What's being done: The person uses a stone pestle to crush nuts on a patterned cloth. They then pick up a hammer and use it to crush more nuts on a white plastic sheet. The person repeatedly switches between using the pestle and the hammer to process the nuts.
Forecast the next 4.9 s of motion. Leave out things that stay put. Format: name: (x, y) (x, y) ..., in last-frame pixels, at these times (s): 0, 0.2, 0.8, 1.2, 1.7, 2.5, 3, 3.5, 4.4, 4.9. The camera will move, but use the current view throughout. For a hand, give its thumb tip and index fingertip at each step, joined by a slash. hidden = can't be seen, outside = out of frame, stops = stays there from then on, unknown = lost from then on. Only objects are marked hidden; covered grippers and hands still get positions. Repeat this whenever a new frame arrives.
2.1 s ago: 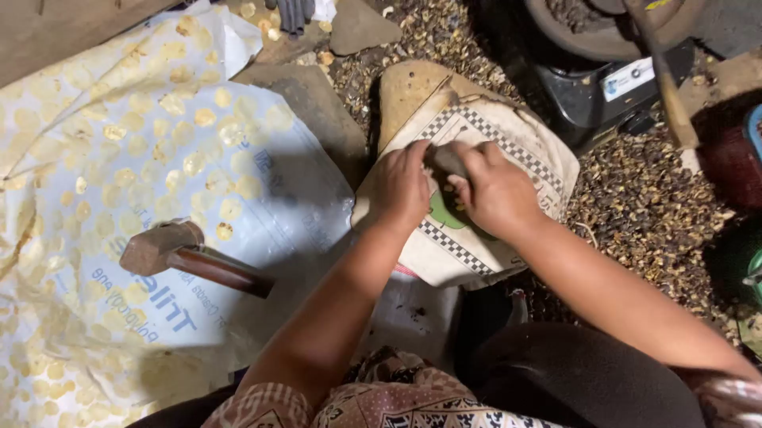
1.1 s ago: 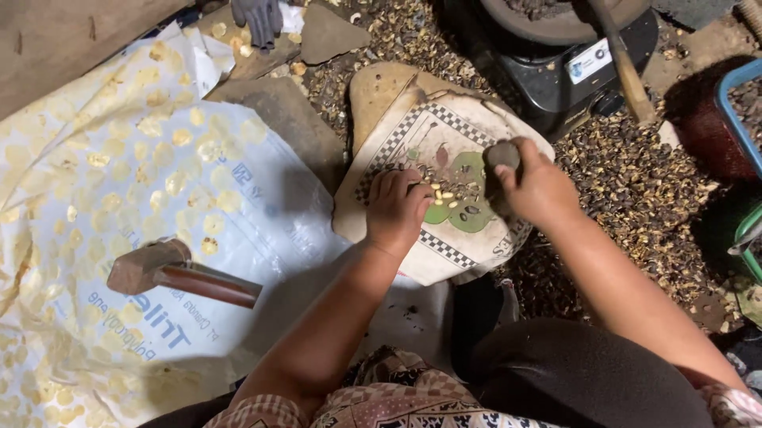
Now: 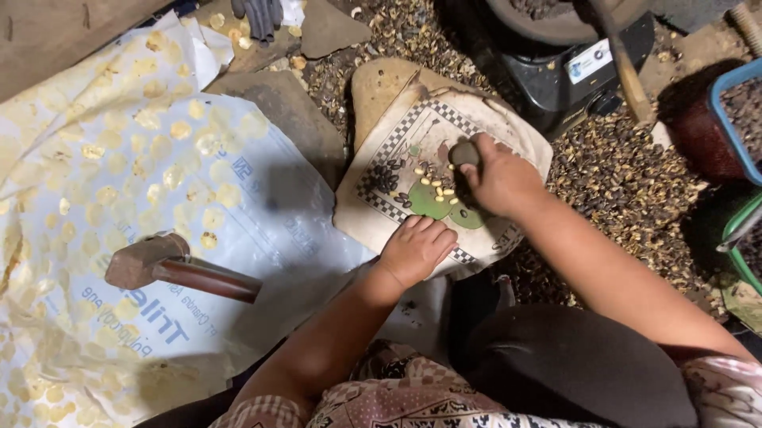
round grey stone pestle: (466, 155) (455, 164) (495, 165) (491, 168) (497, 166) (464, 150) (509, 157) stops
handful of pale shelled nuts: (438, 188) (438, 188) (438, 188) (438, 188) (438, 188) (438, 188) (438, 188) (438, 188) (438, 188) (455, 183)
left hand: (457, 242)/(448, 239) (457, 242)/(449, 237) (399, 200)/(402, 191) (411, 199)/(407, 192) (449, 168)/(446, 131) (450, 238)/(450, 229) (450, 235)/(448, 224) (448, 236)/(447, 228) (413, 175)/(417, 169) (401, 215)/(397, 206)
right hand: (468, 175)/(475, 149) (456, 185)/(461, 151) (483, 191)/(481, 149) (481, 195)/(481, 151) (493, 188)/(505, 152) (460, 164)/(467, 138) (453, 192)/(453, 182) (453, 187)/(450, 186) (449, 180)/(447, 173) (433, 203)/(429, 182)

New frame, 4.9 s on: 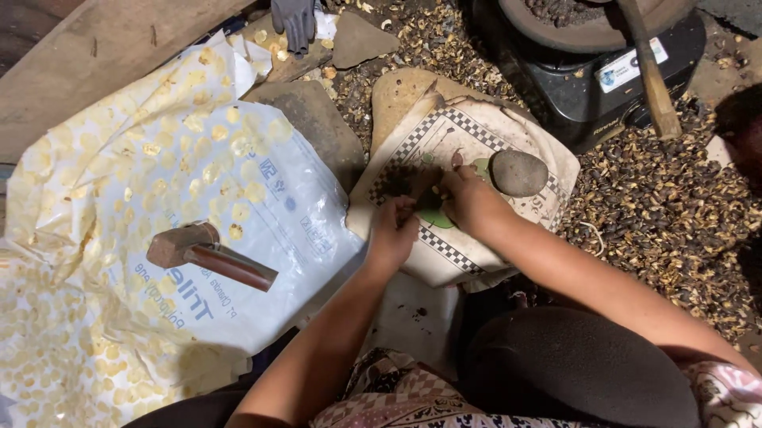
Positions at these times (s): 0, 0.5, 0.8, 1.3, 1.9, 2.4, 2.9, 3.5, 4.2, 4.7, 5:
short-handled hammer: (201, 253) (201, 253) (201, 253) (201, 253) (201, 253) (201, 253) (281, 235) (212, 200) (253, 185) (135, 218) (284, 189)
white plastic sheet with blue lettering: (193, 212) (193, 212) (193, 212) (193, 212) (193, 212) (172, 249) (108, 260) stops
handful of pale shelled nuts: (462, 191) (479, 187) (474, 186) (467, 183) (405, 179) (163, 209) hidden hidden hidden (162, 228) (162, 228)
left hand: (416, 218)/(413, 208) (414, 209)/(424, 205) (449, 180)/(457, 175) (444, 175)/(452, 169) (410, 163)/(431, 160) (160, 181)/(184, 176) (242, 187)/(246, 179) (310, 178)/(312, 174) (242, 206)/(229, 200) (320, 169)/(312, 167) (269, 183)/(257, 170)
right hand: (447, 207)/(444, 185) (482, 179)/(473, 175) (461, 207)/(461, 194) (475, 195)/(465, 186) (655, 403)/(626, 402) (417, 292)/(426, 271) (318, 237)/(349, 218) (321, 195)/(314, 203) (298, 176)/(331, 175) (294, 174)/(308, 184) (323, 186)/(354, 177)

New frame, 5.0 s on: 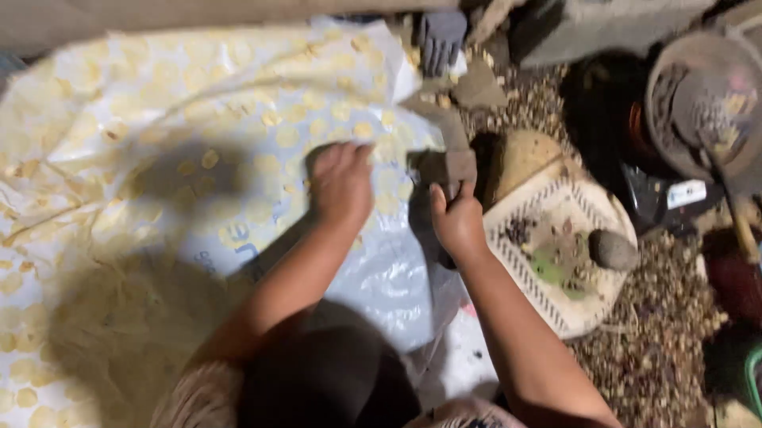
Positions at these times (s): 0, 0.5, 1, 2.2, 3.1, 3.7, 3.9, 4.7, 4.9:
short-handled hammer: (452, 181) (436, 178) (476, 180) (425, 204) (469, 190) (436, 202) (413, 227) (403, 242) (406, 242)
handful of pale shelled nuts: (306, 173) (306, 173) (306, 173) (306, 173) (306, 173) hidden hidden (306, 175) (294, 187)
left hand: (373, 167)/(373, 150) (330, 178)/(324, 168) (408, 205)/(407, 196) (343, 166)/(330, 144) (392, 196)/(394, 190) (322, 165)/(321, 158) (331, 168)/(327, 165) (328, 176)/(310, 153) (326, 164)/(313, 158)
right hand: (434, 189)/(454, 192) (423, 186)/(453, 183) (465, 191)/(472, 205) (420, 208)/(443, 207) (461, 199)/(474, 218) (430, 210)/(453, 213) (414, 230)/(438, 232) (405, 245)/(430, 245) (405, 247)/(431, 249)

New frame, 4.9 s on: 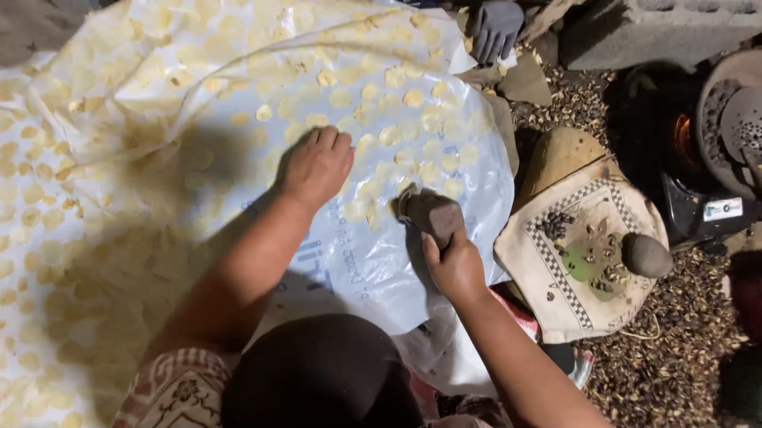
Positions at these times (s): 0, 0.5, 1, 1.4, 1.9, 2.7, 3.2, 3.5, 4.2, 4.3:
short-handled hammer: (437, 224) (435, 231) (434, 210) (437, 192) (402, 205) (272, 171) (270, 167) (316, 171) (301, 183) (299, 176)
handful of pale shelled nuts: (327, 162) (295, 185) (265, 206) (231, 227) (232, 239) (233, 256) hidden hidden hidden hidden
left hand: (354, 150)/(342, 143) (361, 156)/(334, 168) (254, 186)/(264, 187) (204, 217)/(214, 201) (209, 218)/(230, 208) (208, 236)/(208, 219) (288, 211)/(289, 203) (287, 210)/(290, 204) (278, 237)/(280, 226) (289, 226)/(289, 213)
right hand: (422, 241)/(447, 246) (424, 249)/(448, 244) (425, 231)/(445, 218) (428, 211)/(455, 208) (395, 227)/(420, 218) (277, 188)/(299, 172) (270, 193)/(299, 184) (317, 204)/(330, 197) (303, 203)/(329, 194) (300, 200)/(327, 192)

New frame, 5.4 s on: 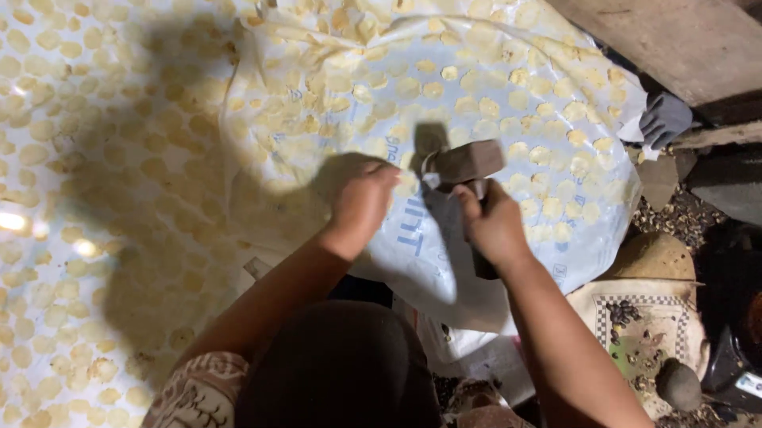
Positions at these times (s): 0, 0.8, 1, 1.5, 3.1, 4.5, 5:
short-handled hammer: (468, 174) (490, 176) (500, 180) (518, 299) (724, 358) stops
white plastic sheet with blue lettering: (441, 157) (441, 157) (441, 157) (463, 171) outside stops
left hand: (398, 182)/(399, 172) (364, 153)/(369, 140) (350, 114)/(354, 109) (386, 26)/(399, 49) unknown
right hand: (454, 190)/(468, 205) (470, 194)/(492, 205) (476, 199)/(500, 211) (486, 320)/(494, 318) outside outside outside

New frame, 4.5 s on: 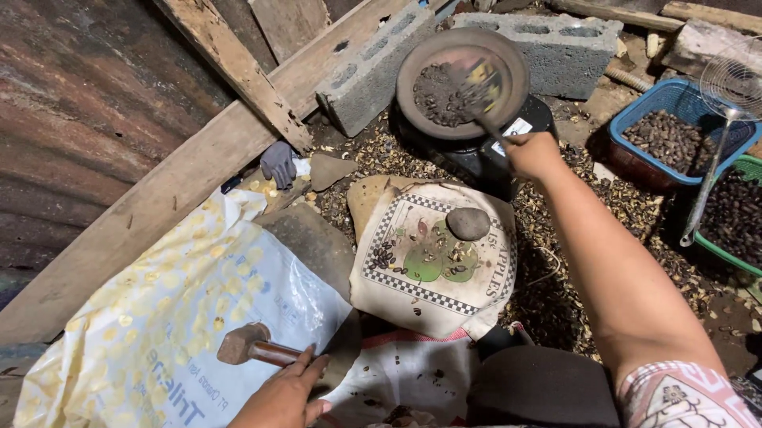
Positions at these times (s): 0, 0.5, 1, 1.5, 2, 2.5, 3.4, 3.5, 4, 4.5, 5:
round grey stone pestle: (468, 224) (468, 224) (468, 224) (468, 224) (468, 224) (432, 241) (405, 246) (406, 254) (411, 244) (412, 251) (411, 237)
perforated ladle with wooden handle: (488, 124) (483, 95) (496, 100) (483, 133) stops
scoop of dark roasted nuts: hidden (459, 60) (480, 65) (367, 251) hidden hidden hidden hidden hidden hidden hidden
left hand: (322, 408)/(321, 360) (316, 408)/(315, 360) (313, 405)/(315, 358) (329, 331)/(330, 298) (385, 289)/(378, 250) (406, 265)/(398, 253) (393, 259)/(390, 252) (394, 259)/(390, 251) (389, 257)/(392, 244) (400, 261)/(393, 248) (389, 263)/(385, 250)
right hand: (506, 150)/(503, 148) (511, 154)/(510, 129) (514, 145)/(513, 127) (406, 234)/(397, 223) (454, 277)/(454, 266) (434, 247)/(433, 226) (401, 255)/(407, 237) (402, 262)/(406, 244) (406, 258)/(405, 233) (412, 262)/(411, 238) (405, 246)/(410, 226)

